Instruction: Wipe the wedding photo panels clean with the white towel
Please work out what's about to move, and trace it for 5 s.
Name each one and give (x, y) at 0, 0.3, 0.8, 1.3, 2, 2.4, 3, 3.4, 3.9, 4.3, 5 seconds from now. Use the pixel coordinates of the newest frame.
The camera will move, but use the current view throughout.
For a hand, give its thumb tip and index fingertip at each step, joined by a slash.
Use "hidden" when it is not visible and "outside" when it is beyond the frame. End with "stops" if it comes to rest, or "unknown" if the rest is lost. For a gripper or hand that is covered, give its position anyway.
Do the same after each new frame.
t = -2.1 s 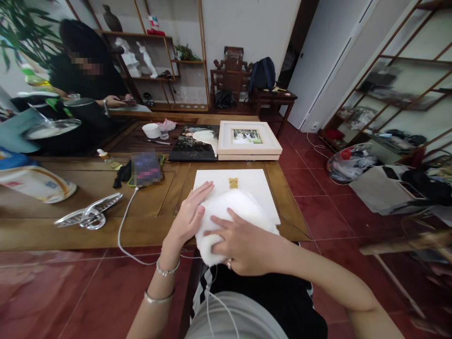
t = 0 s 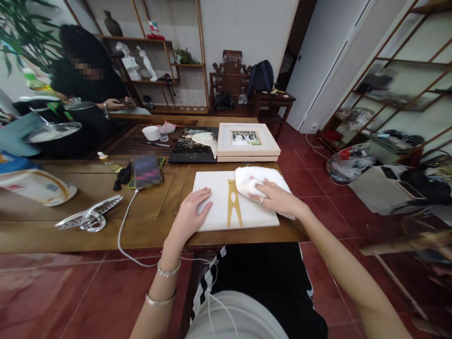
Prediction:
white towel: (261, 186) (261, 184) (269, 213) (258, 174) (270, 209) (253, 177) (244, 207) (242, 176) (245, 224) (241, 185) (230, 221)
left hand: (212, 203)/(215, 194) (212, 203)/(214, 194) (212, 202)/(215, 194) (212, 203)/(215, 194) (211, 203)/(215, 194) (212, 202)/(215, 194) (211, 203)/(216, 194) (212, 203)/(215, 194) (207, 204)/(215, 194) (211, 203)/(215, 194) (201, 198)/(212, 184)
right hand: (253, 196)/(250, 198) (253, 195)/(249, 198) (274, 239)/(266, 244) (253, 181)/(255, 185) (268, 232)/(262, 234) (238, 181)/(237, 184) (235, 235)/(225, 233) (228, 185)/(223, 184) (231, 262)/(221, 257) (229, 201)/(223, 199) (225, 259)/(218, 261)

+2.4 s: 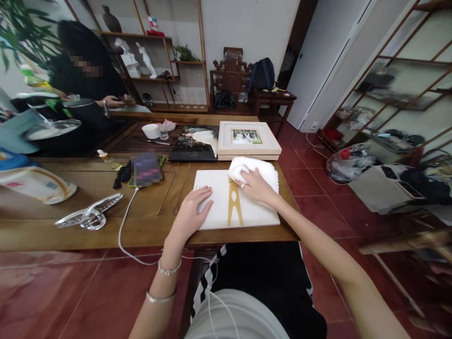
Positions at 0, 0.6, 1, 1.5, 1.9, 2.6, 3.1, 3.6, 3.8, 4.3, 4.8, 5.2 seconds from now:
white towel: (254, 176) (245, 206) (243, 174) (246, 223) (242, 184) (231, 219) (241, 180) (219, 171) (239, 170) (261, 185) (271, 211) (257, 178)
left hand: (213, 201)/(216, 193) (211, 201)/(216, 192) (213, 201)/(216, 193) (208, 203)/(216, 192) (212, 201)/(216, 192) (202, 197)/(213, 183) (212, 200)/(219, 192) stops
right hand: (239, 180)/(237, 183) (236, 234)/(226, 232) (229, 184)/(224, 183) (232, 261)/(222, 255) (230, 200)/(224, 198) (226, 258)/(219, 259) (230, 191)/(229, 192) (204, 175)/(207, 176) (223, 171)/(225, 173) (257, 197)/(251, 199) (271, 235)/(263, 240) (243, 185)/(241, 188)

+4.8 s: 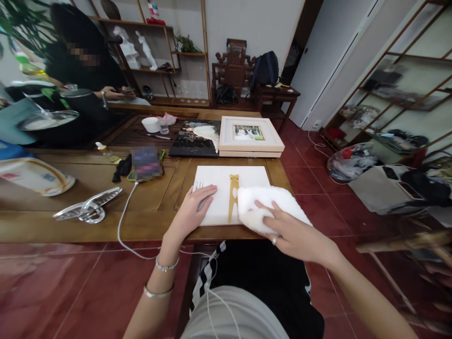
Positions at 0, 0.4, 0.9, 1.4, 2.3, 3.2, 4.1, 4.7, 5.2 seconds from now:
white towel: (272, 209) (258, 175) (253, 217) (245, 171) (244, 185) (245, 199) (251, 169) (276, 206) (280, 198)
left hand: (213, 198)/(220, 191) (213, 198)/(220, 190) (212, 198)/(220, 191) (213, 198)/(220, 190) (212, 198)/(219, 191) (209, 193)/(216, 188) (210, 195)/(216, 192) (203, 193)/(202, 183) (196, 183)/(193, 175)
right hand: (272, 233)/(263, 238) (244, 182)/(242, 185) (246, 250)/(236, 249) (228, 180)/(229, 182) (232, 200)/(230, 199) (235, 224)/(234, 222) (236, 168)/(240, 176) (266, 226)/(272, 233) (267, 204)/(272, 214)

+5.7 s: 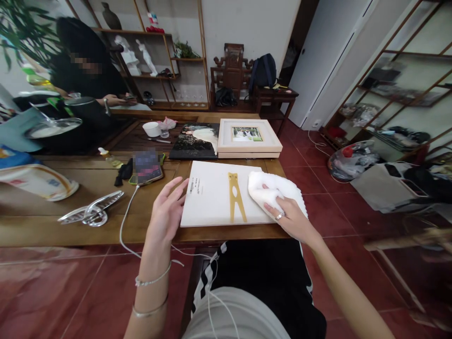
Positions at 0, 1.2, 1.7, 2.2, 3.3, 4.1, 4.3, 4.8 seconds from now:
white towel: (277, 195) (292, 198) (284, 200) (315, 171) (270, 201) stops
white wedding couple photo panel: (230, 194) (245, 183) (239, 197) (220, 220) (179, 198) (182, 183) (181, 177) (182, 164)
black bride photo panel: (195, 141) (195, 141) (195, 141) (195, 141) (194, 139) (192, 133) (191, 128) (194, 126)
left hand: (185, 188)/(182, 178) (193, 207)/(182, 190) (211, 226)/(212, 215) (188, 241)/(187, 220) (180, 229)/(172, 222) (179, 215)/(172, 212) (181, 213)/(167, 210) (182, 196)/(170, 193)
right hand: (266, 207)/(271, 216) (258, 215)/(257, 198) (278, 183)/(255, 186) (312, 180)/(311, 169) (201, 159)/(199, 148) (195, 145)/(187, 138) (197, 136)/(189, 135) (199, 132)/(188, 129)

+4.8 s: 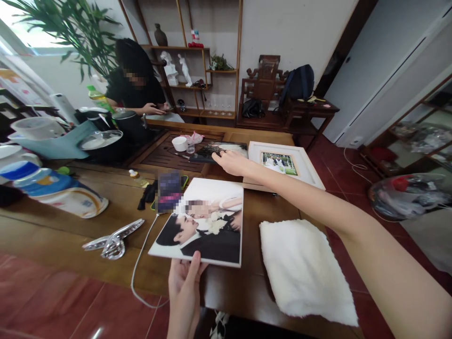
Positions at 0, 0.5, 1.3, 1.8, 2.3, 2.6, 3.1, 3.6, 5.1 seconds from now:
white towel: (304, 268) (304, 268) (304, 268) (304, 268) (304, 268) (304, 268) (304, 268) (304, 268) (322, 263)
white wedding couple photo panel: (205, 218) (205, 202) (218, 174) (220, 166) (226, 169) stops
black bride photo panel: (220, 152) (220, 151) (224, 128) (281, 160) (379, 203) outside (367, 324) hidden (250, 279)
left hand: (199, 247)/(187, 233) (199, 222)/(188, 217) (220, 189)/(212, 186) (223, 182)/(220, 181) (240, 201)/(237, 201) (306, 272)/(293, 240) (341, 335)/(293, 277) unknown
right hand: (224, 160)/(214, 155) (225, 161)/(214, 155) (241, 133)/(221, 124) (313, 170)/(286, 162) (365, 231)/(329, 216) (417, 278)/(383, 258) (358, 333)/(330, 312) outside (326, 294)/(322, 311)

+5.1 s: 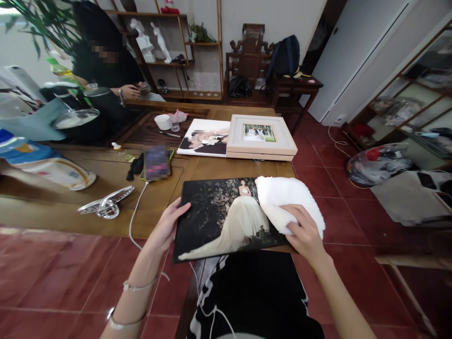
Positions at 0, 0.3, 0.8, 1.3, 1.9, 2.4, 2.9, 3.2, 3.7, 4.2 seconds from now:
white towel: (290, 204) (293, 202) (294, 194) (295, 190) (295, 190) (281, 176) (280, 182) (280, 183) (277, 184) (278, 199)
black bride photo panel: (230, 216) (234, 204) (238, 195) (237, 192) (238, 191) (239, 191) stops
left hand: (194, 204)/(196, 198) (209, 198)/(202, 187) (214, 189)/(206, 182) (214, 192)/(200, 176) (215, 190)/(201, 177) (215, 191)/(203, 174) (216, 192)/(214, 177) stops
right hand: (290, 224)/(286, 235) (288, 223)/(282, 228) (284, 209)/(278, 211) (284, 204)/(278, 204) (284, 204)/(278, 204) (289, 196)/(276, 200) (287, 200)/(271, 198) (286, 199)/(270, 198) (281, 204)/(261, 202) (287, 222)/(263, 218)

